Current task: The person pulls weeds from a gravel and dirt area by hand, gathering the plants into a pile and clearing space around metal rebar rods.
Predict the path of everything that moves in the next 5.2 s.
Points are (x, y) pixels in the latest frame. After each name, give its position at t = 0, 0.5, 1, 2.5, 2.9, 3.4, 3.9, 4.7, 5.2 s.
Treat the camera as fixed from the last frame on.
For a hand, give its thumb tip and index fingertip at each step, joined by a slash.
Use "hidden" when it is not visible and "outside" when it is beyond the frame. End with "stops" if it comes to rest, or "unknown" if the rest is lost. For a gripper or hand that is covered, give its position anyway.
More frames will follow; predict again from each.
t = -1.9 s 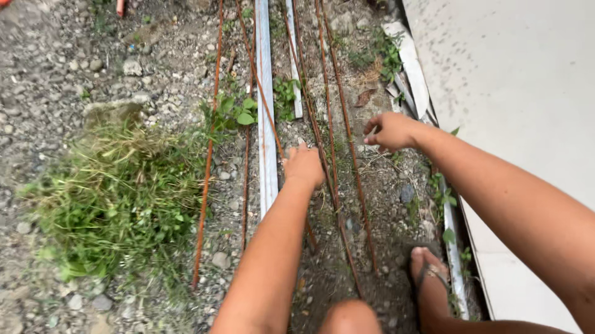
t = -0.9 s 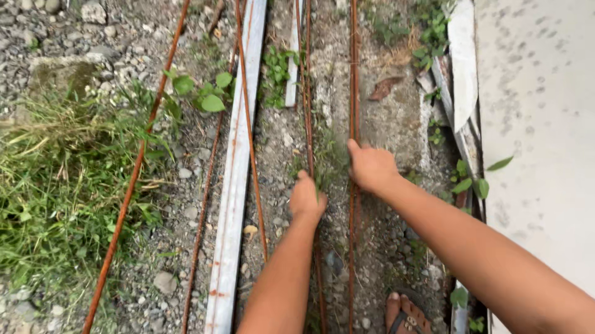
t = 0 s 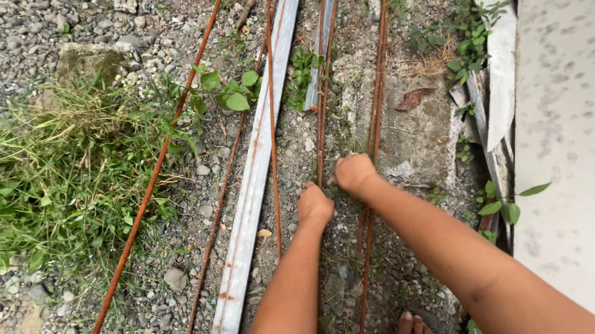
bunch of thin grass weeds: (338, 179) (352, 165) (347, 141) (339, 103) (356, 79) (323, 158) (319, 169) (325, 192) (324, 189)
left hand: (327, 200)/(311, 189) (325, 191)/(308, 154) (346, 199)/(295, 167) (341, 203)/(296, 169) (342, 204)/(295, 170) (340, 211)/(291, 197) (322, 226)/(287, 209) (331, 266)/(319, 271) (302, 215)/(301, 226)
right hand: (331, 181)/(350, 163) (344, 172)/(361, 172) (349, 137)/(346, 137) (345, 105)/(342, 100) (348, 75)/(351, 74) (317, 188)/(324, 172) (305, 157)/(311, 145) (325, 225)/(324, 218) (318, 201)/(323, 188)

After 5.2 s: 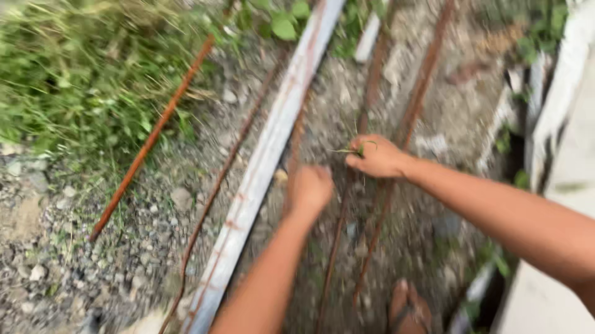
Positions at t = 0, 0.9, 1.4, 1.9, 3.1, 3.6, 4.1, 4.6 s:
bunch of thin grass weeds: (355, 150) (395, 234) (396, 240) (450, 261) (410, 256) (379, 251) (354, 231) (365, 231)
rusty rebar rod: (418, 102) (418, 102) (418, 102) (418, 102) (424, 179) (400, 168) stops
left hand: (329, 170)/(325, 182) (362, 230)/(360, 227) (342, 225)/(343, 222) (348, 217)/(351, 208) (344, 193)/(343, 194) (348, 208)/(348, 208) (342, 214)/(337, 208) (342, 215)/(339, 210)
right hand: (348, 159)/(354, 150) (402, 245)/(395, 223) (384, 233)/(389, 249) (472, 231)/(461, 258) (402, 256)/(407, 254) (381, 243)/(402, 229) (363, 228)/(359, 217) (369, 227)/(370, 216)

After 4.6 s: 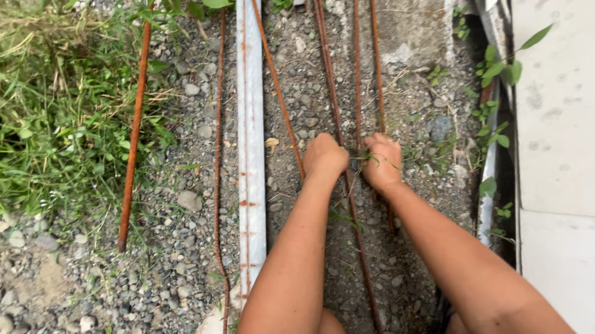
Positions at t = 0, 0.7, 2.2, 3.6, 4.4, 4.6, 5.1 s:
bunch of thin grass weeds: (365, 160) (366, 218) (374, 142) (226, 131) hidden hidden hidden
left hand: (338, 152)/(333, 150) (343, 184)/(338, 176) (365, 137)/(352, 151) (178, 114)/(214, 113) (195, 98)/(182, 91) (312, 87)/(290, 78) (457, 121)/(433, 98)
right hand: (367, 155)/(365, 144) (370, 219)/(361, 193) (358, 145)/(361, 147) (191, 127)/(195, 120) (97, 46)/(94, 19) (309, 69)/(313, 49) (530, 89)/(528, 77)

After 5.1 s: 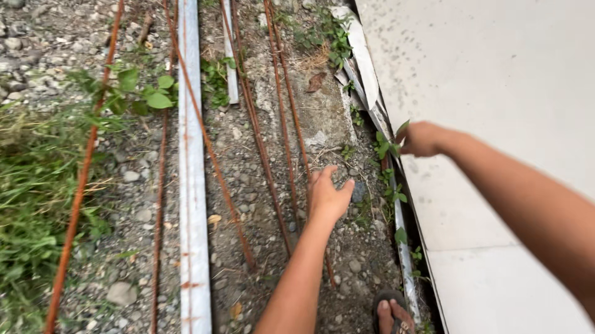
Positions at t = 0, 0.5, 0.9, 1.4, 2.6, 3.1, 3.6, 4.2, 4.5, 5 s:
weed with long pointed leaves: (390, 144) (384, 137) (366, 135) (419, 159) hidden hidden hidden hidden hidden hidden
left hand: (351, 182)/(333, 166) (354, 190)/(341, 175) (355, 193)/(343, 179) (356, 148)/(336, 145) (361, 218)/(363, 190) (368, 208)/(365, 205) (337, 142)/(337, 137) (334, 168)/(336, 163) (334, 166)/(336, 162) (334, 156)/(328, 158)
right hand: (397, 154)/(394, 145) (371, 154)/(368, 139) (365, 157)/(366, 159) (402, 184)/(401, 183) (402, 198)/(400, 195) (404, 200)/(403, 203) (387, 179)/(385, 167) (371, 157)/(370, 153) (371, 150)/(375, 147) (350, 158)/(356, 160)

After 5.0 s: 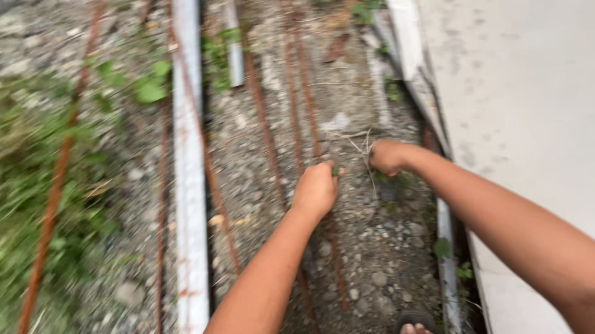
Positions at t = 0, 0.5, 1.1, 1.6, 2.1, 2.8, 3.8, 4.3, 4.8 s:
broad-leaved light green weed: (135, 82) (135, 82) (135, 82) (135, 82) (135, 82) (112, 77) outside stops
left hand: (339, 172)/(333, 174) outside (39, 227)/(4, 208) (200, 168)/(181, 155) (207, 172)/(153, 147) (181, 158)/(163, 126) (180, 171)/(159, 153) (187, 164)/(173, 163) (191, 168)/(185, 169)
right hand: (369, 163)/(376, 165) outside (222, 167)/(211, 129) (223, 119)/(222, 97) (175, 117)/(166, 102) (151, 95)/(145, 93) (184, 115)/(184, 110) (170, 120)/(165, 111) (179, 116)/(185, 116)

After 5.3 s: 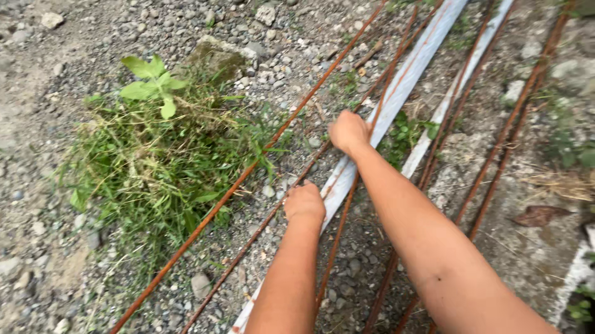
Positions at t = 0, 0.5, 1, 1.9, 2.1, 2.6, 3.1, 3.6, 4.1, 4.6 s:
small-leaved green weed clump: (403, 137) (403, 137) (403, 137) (403, 137) (403, 137) (403, 137) (403, 137) (394, 140) (395, 139) (442, 97)
small pale green leafy sprig: hidden hidden hidden hidden (327, 109) (238, 59) (169, 155) stops
left hand: (311, 189)/(305, 187) (320, 215)/(308, 195) (315, 201)/(312, 196) (313, 204)/(312, 198) (314, 201)/(311, 194) (319, 204)/(301, 169) (356, 185)/(344, 139) (337, 175)/(329, 152) stops
right hand: (332, 125)/(341, 126) (347, 132)/(341, 128) (338, 140)/(342, 138) (343, 129)/(342, 132) (337, 118)/(333, 114) (238, 66)/(237, 31) (399, 103)/(405, 96) (395, 154)/(400, 134) (407, 147)/(400, 138) (430, 111)/(430, 100)

